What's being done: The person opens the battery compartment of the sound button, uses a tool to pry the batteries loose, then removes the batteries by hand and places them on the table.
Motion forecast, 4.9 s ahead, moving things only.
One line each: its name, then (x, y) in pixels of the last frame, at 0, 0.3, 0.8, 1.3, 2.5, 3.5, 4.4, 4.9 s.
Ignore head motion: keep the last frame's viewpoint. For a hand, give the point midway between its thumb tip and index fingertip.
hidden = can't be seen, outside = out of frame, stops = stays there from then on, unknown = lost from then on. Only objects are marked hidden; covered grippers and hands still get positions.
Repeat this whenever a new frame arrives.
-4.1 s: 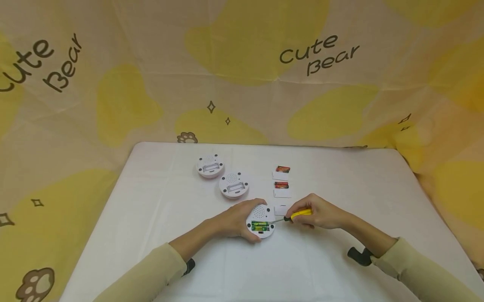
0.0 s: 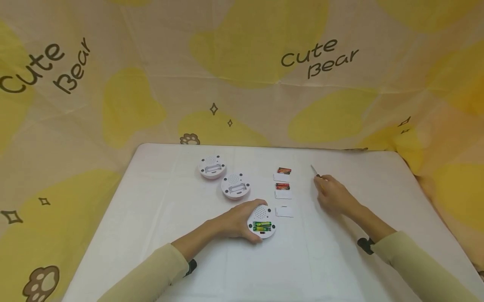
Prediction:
green battery: (262, 223) (262, 223) (262, 223) (262, 223) (263, 223) (266, 223) (281, 199) (284, 202)
right hand: (316, 186) (314, 186) (314, 186) (289, 191) (263, 222) (267, 221) (284, 197) (284, 201)

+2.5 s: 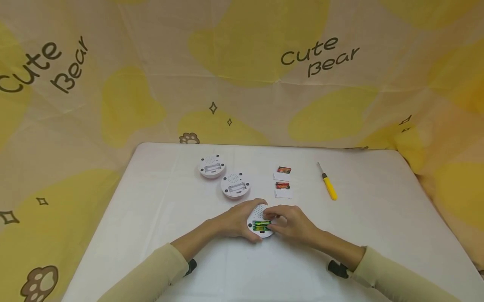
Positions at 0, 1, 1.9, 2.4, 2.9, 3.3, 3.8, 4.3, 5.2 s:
green battery: (262, 222) (266, 223) (281, 198) (284, 201) stops
right hand: (263, 222) (267, 221) (284, 196) (284, 200) (283, 201) (268, 213) (259, 227) stops

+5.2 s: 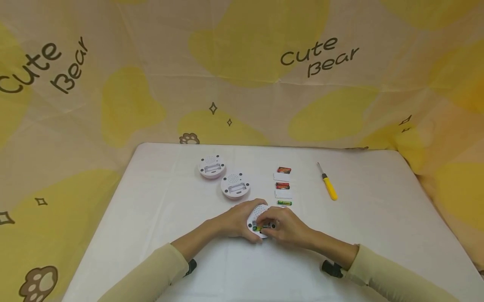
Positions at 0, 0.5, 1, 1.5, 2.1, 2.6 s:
round white sound button: (261, 221) (262, 220) (268, 215) (269, 184) (256, 160) (251, 161)
green battery: (261, 227) (271, 206) (286, 191) (285, 200) stops
left hand: (262, 223) (263, 222) (268, 215) (269, 183) (255, 157) (250, 157)
right hand: (257, 229) (270, 208) (284, 193) (283, 197) stops

